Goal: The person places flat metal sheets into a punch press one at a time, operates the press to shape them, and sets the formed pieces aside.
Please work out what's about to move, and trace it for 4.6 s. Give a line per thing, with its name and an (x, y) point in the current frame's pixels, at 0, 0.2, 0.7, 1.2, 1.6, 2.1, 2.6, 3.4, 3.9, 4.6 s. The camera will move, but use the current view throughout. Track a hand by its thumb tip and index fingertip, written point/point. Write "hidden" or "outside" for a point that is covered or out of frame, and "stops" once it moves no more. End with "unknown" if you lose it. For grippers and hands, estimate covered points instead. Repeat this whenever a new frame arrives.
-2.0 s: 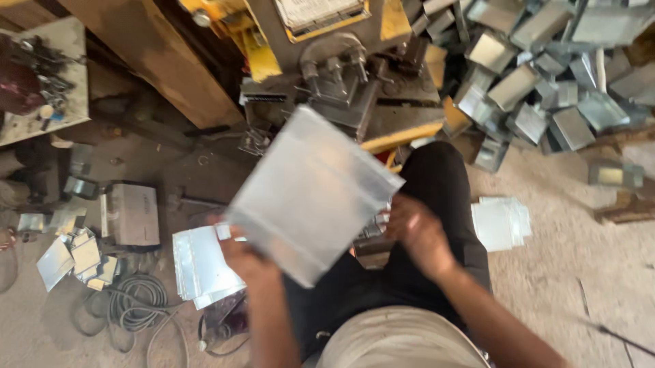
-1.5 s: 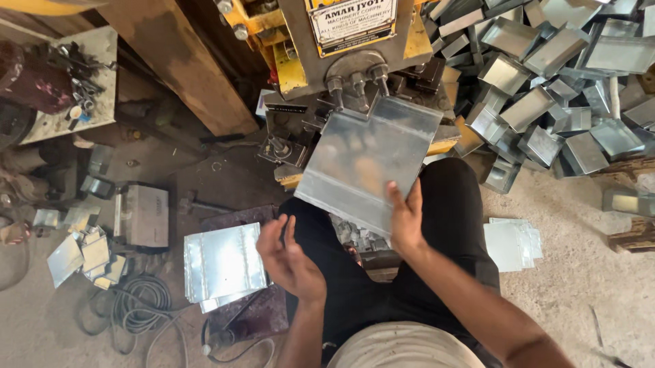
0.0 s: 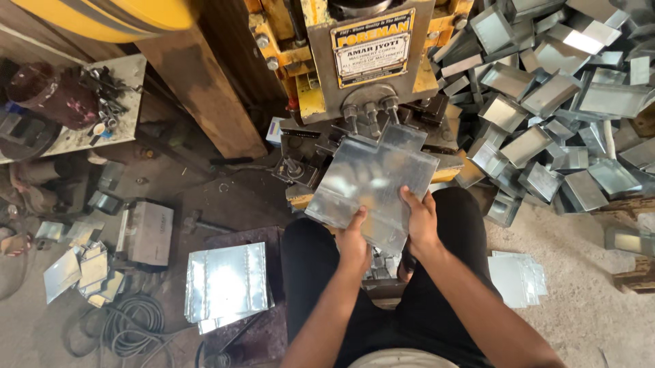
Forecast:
flat silver metal sheet: (375, 187) (374, 180) (368, 231) (386, 202) (387, 169) (397, 213) (377, 179) (467, 192) (607, 220) (504, 272)
flat silver metal sheet: (228, 281) (228, 281) (228, 281) (228, 281) (228, 281) (228, 281) (228, 281) (228, 281) (235, 255) (296, 219)
left hand: (365, 211)/(351, 201) (364, 207)/(348, 199) (360, 257)/(357, 233) (348, 274)/(369, 243) (372, 218)/(388, 188) (363, 251)/(365, 233) (356, 206)/(346, 194) (277, 220)/(261, 215) (259, 242)/(255, 229) (221, 261)/(212, 252)
right hand: (404, 187)/(402, 180) (428, 186)/(410, 183) (416, 223)/(423, 199) (406, 224)/(416, 208) (413, 183)/(420, 167) (428, 213)/(410, 203) (405, 193)/(400, 185) (523, 215)/(515, 204) (631, 261)/(623, 255) (546, 235)/(554, 229)

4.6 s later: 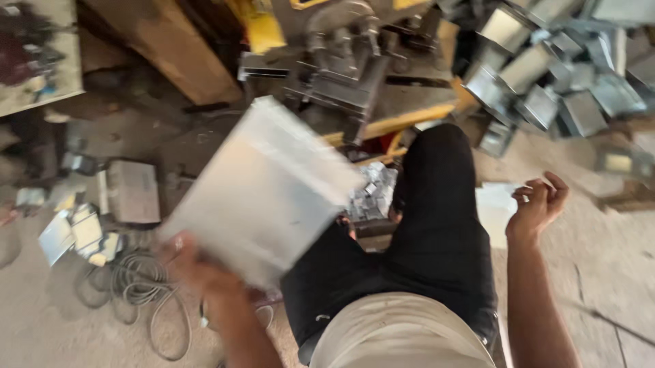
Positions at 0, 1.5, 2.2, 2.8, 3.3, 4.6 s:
flat silver metal sheet: (261, 194) (328, 184) (342, 154) (356, 181) (353, 139) (351, 141)
left hand: (189, 244)/(180, 234) (328, 227)/(319, 210) (342, 167)/(326, 159) (280, 265)/(325, 226) (344, 193)/(356, 156) (336, 162)/(329, 151)
right hand: (537, 181)/(546, 173) (379, 199)/(373, 185) (414, 142)/(416, 127) (391, 201)/(397, 186) (389, 140)/(393, 125) (390, 144)/(386, 136)

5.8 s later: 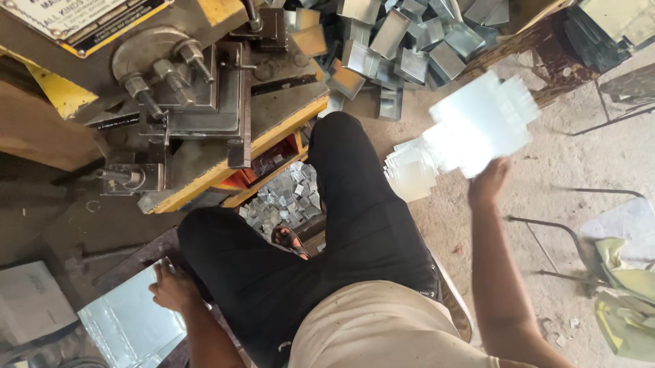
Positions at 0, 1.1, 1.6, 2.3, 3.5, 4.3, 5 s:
flat silver metal sheet: (479, 125) (418, 201) stops
flat silver metal sheet: (133, 317) (274, 199) (238, 182) (242, 182) (246, 173) (259, 177) (249, 159)
left hand: (177, 267)/(162, 253) (216, 262)/(207, 254) (217, 301)/(193, 299) (255, 217)/(260, 190) (247, 194)/(230, 187) (276, 291)/(265, 240) (255, 202)/(257, 177)
right hand: (508, 145)/(515, 150) (316, 235)/(311, 210) (294, 187)/(290, 167) (318, 165)/(294, 166) (314, 147)/(326, 107) (306, 174)/(305, 154) (307, 136)/(291, 129)

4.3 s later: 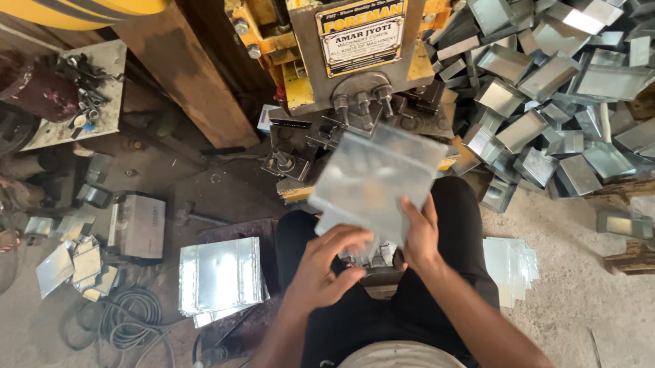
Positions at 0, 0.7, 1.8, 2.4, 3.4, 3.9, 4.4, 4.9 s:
flat silver metal sheet: (377, 187) (379, 169) (375, 169) (475, 187) (506, 262) stops
flat silver metal sheet: (220, 276) (220, 276) (220, 276) (220, 276) (227, 254) (235, 263) (350, 210) (375, 179)
left hand: (365, 273)/(368, 234) (360, 206)/(371, 187) (351, 194)/(342, 184) (273, 217)/(264, 212) (269, 234)/(255, 221) (224, 266)/(219, 259) (288, 233)/(279, 224) (316, 251)/(286, 243)
right hand: (406, 203)/(410, 188) (420, 174)/(406, 164) (400, 179)/(396, 174) (490, 214)/(494, 192) (503, 318)/(488, 321) (521, 234)/(520, 226) (390, 262)/(378, 246) (394, 200)/(387, 200)

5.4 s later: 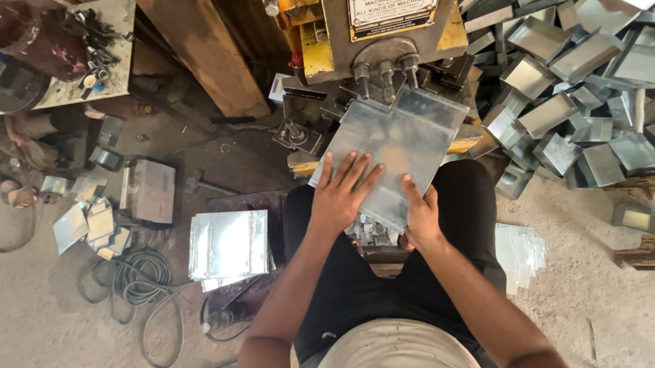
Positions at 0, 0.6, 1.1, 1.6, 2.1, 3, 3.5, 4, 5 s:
flat silver metal sheet: (389, 158) (380, 175) (370, 186) (378, 149) (366, 218) (391, 148) (390, 151) (383, 180) (425, 166)
left hand: (359, 189)/(381, 166) (359, 205)/(371, 186) (364, 221)/(360, 205) (369, 172)/(363, 162) (356, 245)/(375, 219) (365, 186)/(383, 162) (370, 193)/(379, 174) (358, 218)/(353, 202) (305, 190)/(311, 178)
right hand: (407, 178)/(398, 176) (440, 185)/(406, 177) (415, 198)/(410, 183) (448, 152)/(431, 143) (423, 198)/(431, 181) (417, 163)/(421, 149) (442, 162)/(424, 149) (414, 200)/(412, 184) (463, 172)/(465, 157)

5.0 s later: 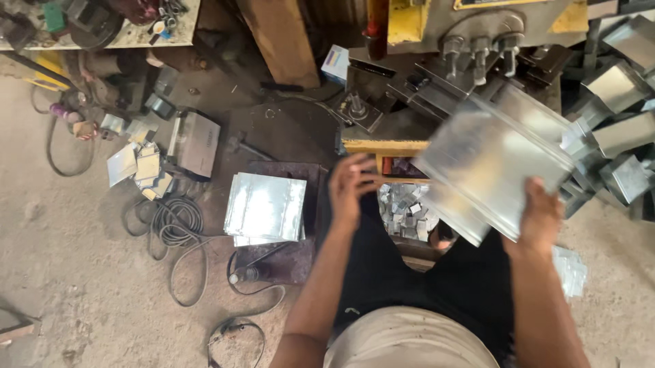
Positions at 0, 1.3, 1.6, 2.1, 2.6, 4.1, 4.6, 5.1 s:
flat silver metal sheet: (266, 206) (400, 193) (437, 175) (450, 148) (468, 140) (493, 201) (465, 151) (465, 138)
left hand: (353, 167)/(360, 156) (315, 196)/(307, 186) (368, 211)/(355, 199) (388, 225)/(355, 194) (442, 179)/(473, 160) (379, 271)/(435, 232) (451, 256)/(452, 193) (432, 183)/(457, 162)
right hand: (532, 177)/(537, 162) outside (486, 238)/(468, 216) (470, 179)/(472, 165) (501, 181)/(491, 166) (497, 220)/(529, 204) (486, 165)/(492, 152) (515, 158)/(501, 142)

